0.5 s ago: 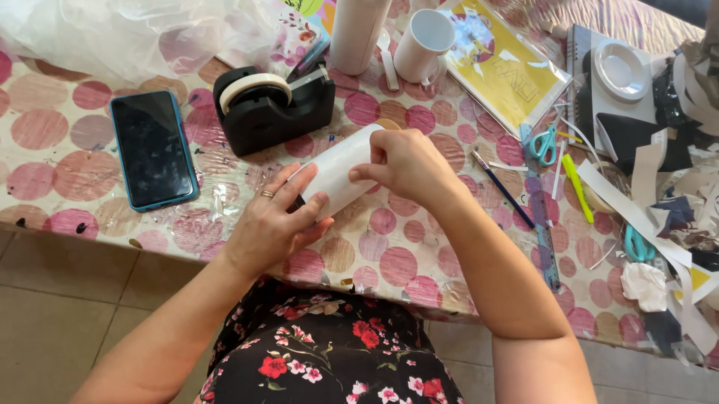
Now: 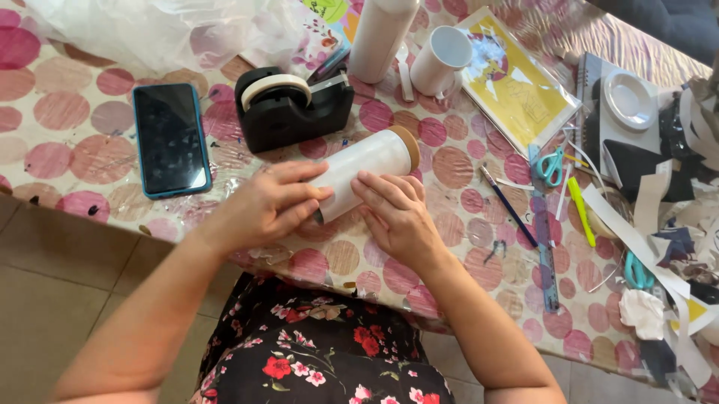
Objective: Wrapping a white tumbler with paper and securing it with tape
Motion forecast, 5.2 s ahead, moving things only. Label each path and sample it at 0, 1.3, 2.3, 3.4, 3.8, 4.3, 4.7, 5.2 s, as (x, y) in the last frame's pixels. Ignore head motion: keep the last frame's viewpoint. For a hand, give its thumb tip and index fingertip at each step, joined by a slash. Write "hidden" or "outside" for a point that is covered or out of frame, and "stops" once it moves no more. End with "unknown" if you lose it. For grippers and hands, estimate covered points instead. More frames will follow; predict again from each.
strip of translucent tape: hidden (332, 74) (418, 122) hidden hidden hidden hidden hidden
left hand: (316, 203)/(327, 192) (299, 119)/(315, 84) (363, 193)/(367, 142) (366, 197)/(382, 170) (366, 199)/(375, 173) (364, 198)/(373, 173) (364, 197)/(373, 172) (359, 192)/(362, 157)
right hand: (361, 206)/(352, 183) (358, 59)/(361, 68) (430, 123)/(428, 110) (387, 162)/(395, 163) (387, 160)/(396, 161) (388, 164)/(414, 140) (399, 155)/(412, 128) (369, 73)/(356, 59)

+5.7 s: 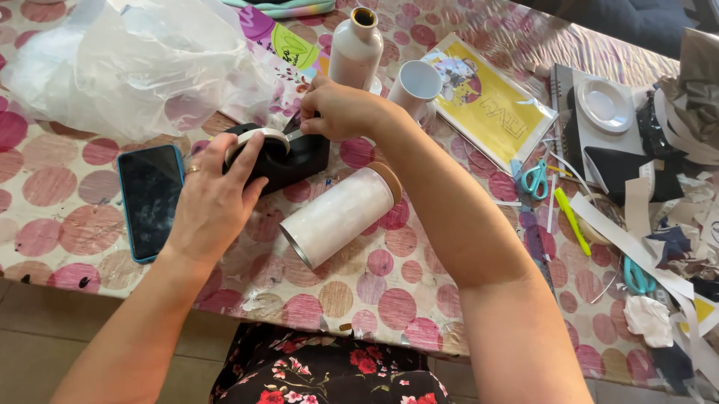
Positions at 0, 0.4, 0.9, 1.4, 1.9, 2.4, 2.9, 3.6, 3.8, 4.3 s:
white paper-wrapped tumbler with wooden lid: (342, 214) (342, 214) (342, 214) (342, 214) (342, 214) (342, 214) (356, 201) stops
strip of translucent tape: hidden (307, 126) (319, 124) (329, 121) (328, 119) (360, 114) (391, 179) (386, 188) stops
left hand: (262, 175)/(262, 134) (263, 168)/(278, 134) (269, 168)/(285, 145) (268, 166)/(284, 144) (267, 167)/(285, 144) (275, 172)/(290, 143) (365, 220)/(369, 179) (367, 223)/(370, 184) (366, 226)/(370, 186) (366, 228)/(380, 185)
right hand: (302, 127)/(307, 126) (323, 114)/(330, 120) (338, 121)/(334, 119) (360, 113)/(345, 117) (347, 109)/(345, 113) (367, 118)/(371, 115) (398, 183)/(396, 190) (395, 186)/(392, 191) (393, 188)/(392, 193) (392, 191)/(392, 196)

